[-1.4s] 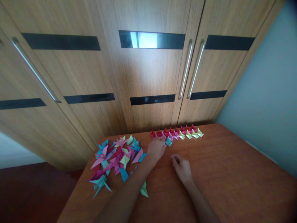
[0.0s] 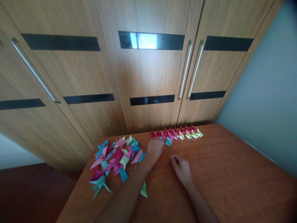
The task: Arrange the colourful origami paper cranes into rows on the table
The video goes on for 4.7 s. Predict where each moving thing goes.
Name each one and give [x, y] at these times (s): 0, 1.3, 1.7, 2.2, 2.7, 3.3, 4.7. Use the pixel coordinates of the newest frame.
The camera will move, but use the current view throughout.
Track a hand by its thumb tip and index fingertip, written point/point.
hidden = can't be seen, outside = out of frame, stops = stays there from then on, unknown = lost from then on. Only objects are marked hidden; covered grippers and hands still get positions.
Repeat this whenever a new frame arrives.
light teal paper crane: hidden hidden [141, 168] [141, 168] [141, 168] [142, 168] [165, 165]
left hand: [163, 144]/[163, 144] [154, 147]/[154, 140] [142, 152]/[142, 142] [104, 167]/[107, 159] [136, 172]/[139, 167] [135, 175]/[140, 171] [158, 166]/[163, 168]
right hand: [172, 157]/[170, 159] [170, 147]/[171, 142] [170, 146]/[170, 140] [171, 156]/[172, 152] [171, 160]/[170, 155] [171, 160]/[168, 157] [169, 162]/[167, 164]

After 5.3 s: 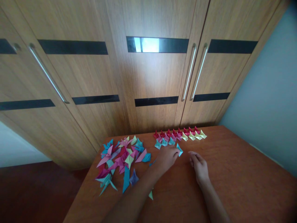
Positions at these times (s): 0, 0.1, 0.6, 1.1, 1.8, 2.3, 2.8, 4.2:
light teal paper crane: [180, 150] [180, 143] stops
light teal paper crane: [139, 143] [139, 143] [139, 143] [139, 143] [139, 143] [142, 141] [145, 139] [186, 144]
left hand: [178, 154]/[180, 157] [181, 149]/[182, 152] [183, 147]/[182, 145] [177, 146]/[178, 146] [135, 142]/[135, 144] [141, 140]/[138, 137] [143, 139]/[144, 140] [137, 171]/[141, 173]
right hand: [190, 154]/[187, 153] [189, 154]/[187, 153] [187, 154]/[184, 155] [187, 154]/[184, 155] [177, 159]/[175, 160] [177, 159]/[175, 160] [176, 160]/[174, 160] [190, 148]/[191, 148]

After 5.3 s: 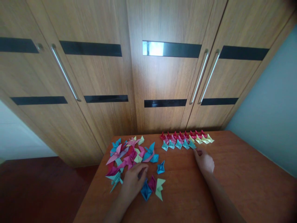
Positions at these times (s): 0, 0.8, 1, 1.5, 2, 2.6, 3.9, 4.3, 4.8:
blue paper crane: [146, 191] [148, 191] [146, 193] [164, 171] [175, 168] [199, 146] [199, 144] stops
left hand: [146, 169]/[149, 168] [143, 200]/[148, 191] [138, 204]/[144, 198] [156, 178]/[162, 177] [159, 175]/[166, 173] [156, 176]/[164, 174] [154, 188]/[158, 182] [158, 174]/[161, 169] [157, 170]/[158, 171]
right hand: [195, 151]/[197, 152] [194, 157]/[193, 160] [194, 157]/[193, 161] [184, 166]/[181, 164] [182, 171]/[180, 171] [202, 150]/[204, 152] [189, 157]/[188, 159] stops

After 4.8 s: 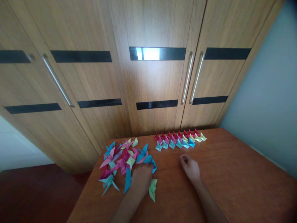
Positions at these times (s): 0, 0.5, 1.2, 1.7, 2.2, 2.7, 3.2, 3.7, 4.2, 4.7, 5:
blue paper crane: [154, 167] [162, 165] [194, 148] [199, 144] stops
blue paper crane: [148, 159] [148, 159] [148, 159] [148, 159] [148, 159] [148, 159] [150, 158] [147, 162] [149, 168] [191, 155] [212, 151]
left hand: [149, 171]/[151, 172] [155, 168]/[160, 168] [146, 169]/[151, 168] [142, 168]/[147, 167] [139, 167]/[143, 165] [144, 164]/[146, 159] [148, 162]/[151, 155] [143, 158]/[148, 163] [147, 162]/[150, 174] [152, 169]/[152, 178] [151, 169]/[152, 177]
right hand: [182, 157]/[180, 159] [174, 162]/[172, 161] [199, 151]/[199, 151] [202, 147]/[203, 148] [202, 148]/[205, 147] [193, 160]/[192, 158] [192, 160]/[190, 159] [175, 166]/[172, 164] [155, 173]/[152, 172] [197, 161]/[197, 160] [215, 154]/[217, 156]

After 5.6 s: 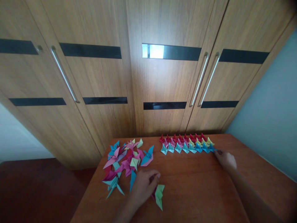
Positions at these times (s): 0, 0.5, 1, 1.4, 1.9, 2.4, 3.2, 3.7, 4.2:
magenta paper crane: [154, 195] [154, 195] [154, 195] [154, 195] [154, 195] [154, 195] [151, 182] stops
light green paper crane: [159, 196] [159, 196] [159, 196] [160, 194] [156, 189] stops
purple paper crane: [143, 184] [143, 184] [143, 184] [143, 184] [143, 183] [142, 182] [148, 197] stops
left hand: [159, 174]/[160, 182] [153, 169]/[155, 176] [158, 182]/[162, 181] [154, 202]/[162, 188] [146, 188]/[152, 180] [138, 185]/[140, 178] [143, 185]/[146, 182] [144, 182]/[149, 180] [144, 184]/[148, 185]
right hand: [214, 151]/[216, 152] [215, 152]/[216, 152] [198, 164]/[196, 164] [175, 164]/[173, 166] stops

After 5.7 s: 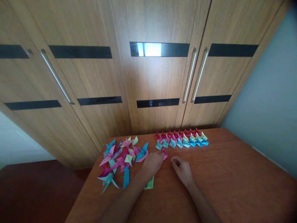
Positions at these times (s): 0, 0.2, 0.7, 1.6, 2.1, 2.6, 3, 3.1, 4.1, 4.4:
magenta paper crane: [165, 155] [164, 149] [164, 147] [163, 150] stops
magenta paper crane: [105, 172] [105, 172] [105, 172] [105, 172] [111, 172] [111, 171] [112, 172] [113, 172] [114, 170] [114, 173]
teal open-winged paper crane: [108, 180] [108, 180] [108, 180] [108, 180] [114, 181] stops
left hand: [163, 158]/[164, 159] [163, 154]/[164, 155] [165, 151]/[165, 153] [98, 176]/[102, 169] [108, 177]/[109, 173] [112, 177]/[114, 177] [108, 177]/[112, 179] [108, 177]/[112, 178] [111, 175]/[113, 176] [109, 177]/[114, 174]

